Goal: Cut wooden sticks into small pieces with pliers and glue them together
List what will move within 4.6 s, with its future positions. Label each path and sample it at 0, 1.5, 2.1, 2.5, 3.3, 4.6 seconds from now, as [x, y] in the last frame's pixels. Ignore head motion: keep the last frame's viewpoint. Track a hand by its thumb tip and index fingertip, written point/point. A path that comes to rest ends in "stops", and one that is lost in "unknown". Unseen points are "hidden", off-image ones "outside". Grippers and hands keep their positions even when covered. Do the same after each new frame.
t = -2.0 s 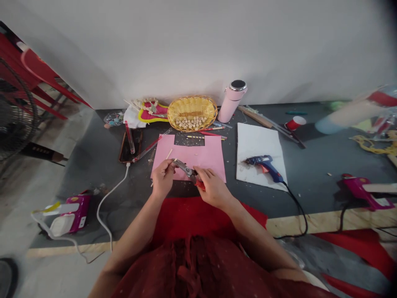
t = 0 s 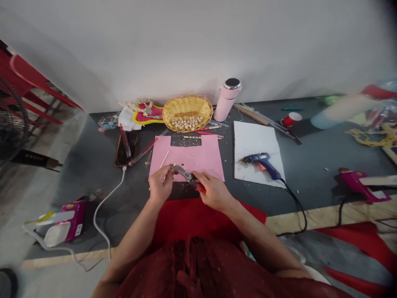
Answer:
red-handled cutting pliers: [190, 178] [193, 170] [197, 167] [214, 158] [209, 159] [195, 167]
yellow wicker basket of beads: [187, 113] [187, 113] [187, 113] [187, 113] [187, 113] [175, 96]
left hand: [173, 169]/[177, 173] [174, 166]/[175, 163] [175, 167]/[175, 164] [184, 165]/[185, 164] [180, 148]/[181, 143] [156, 113]/[157, 113]
right hand: [200, 188]/[191, 173] [198, 181]/[197, 165] [200, 177]/[200, 163] [210, 168]/[215, 153] [208, 169]/[211, 155] [197, 177]/[199, 164]

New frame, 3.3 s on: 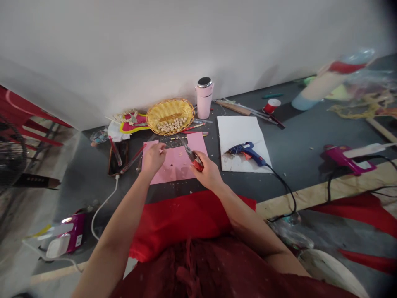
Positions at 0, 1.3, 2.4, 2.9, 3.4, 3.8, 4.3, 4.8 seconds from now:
red-handled cutting pliers: [192, 156] [182, 166] [180, 163] [182, 163] [183, 165] [198, 152] [194, 154] [192, 155]
yellow wicker basket of beads: [171, 117] [153, 103] [162, 114] [169, 118] stops
left hand: [165, 150]/[166, 146] [139, 121]/[139, 121] [148, 128]/[149, 129] [153, 129]/[154, 133] [150, 142]/[150, 139] [167, 156]/[169, 154] [180, 152]/[181, 153] [179, 154]/[181, 156]
right hand: [192, 166]/[193, 152] [184, 175]/[185, 162] [181, 177]/[178, 174] [183, 177]/[180, 171] [187, 173]/[188, 171] [197, 157]/[197, 156] [195, 160]/[196, 159] [195, 165]/[196, 161]

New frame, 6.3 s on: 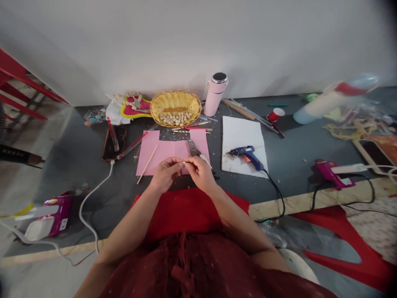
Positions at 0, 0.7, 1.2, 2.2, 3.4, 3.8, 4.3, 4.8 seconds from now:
red-handled cutting pliers: [196, 151] [196, 151] [196, 151] [196, 151] [195, 152] [196, 154] [197, 147] [179, 161]
small wooden piece: [184, 163] [183, 163] [184, 164] [186, 164] [171, 155] [166, 152] [164, 151] [158, 149]
left hand: [184, 164]/[182, 163] [184, 164]/[182, 164] [183, 165]/[181, 164] [185, 168]/[185, 166] [171, 157]/[172, 159] [166, 153]/[166, 156] [165, 153]/[166, 154] [159, 151]/[160, 151]
right hand: [187, 164]/[183, 163] [187, 165]/[185, 163] [188, 164]/[184, 163] [188, 164]/[188, 167] [197, 161]/[197, 159] [201, 163]/[202, 163] [194, 164]/[195, 161] [192, 171]/[184, 165]

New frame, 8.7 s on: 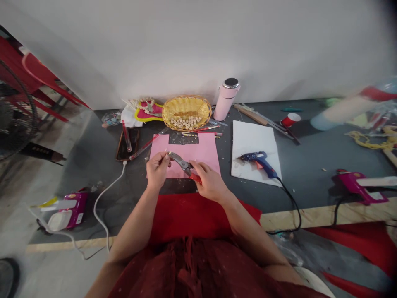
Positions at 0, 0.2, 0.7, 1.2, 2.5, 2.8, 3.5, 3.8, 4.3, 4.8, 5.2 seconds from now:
right hand: [197, 180]/[189, 162] [198, 181]/[189, 163] [203, 176]/[192, 161] [199, 175]/[191, 170] [197, 177]/[189, 171] [196, 178]/[189, 171] [194, 178]/[188, 171] [193, 179]/[188, 171] [193, 180]/[190, 161] stops

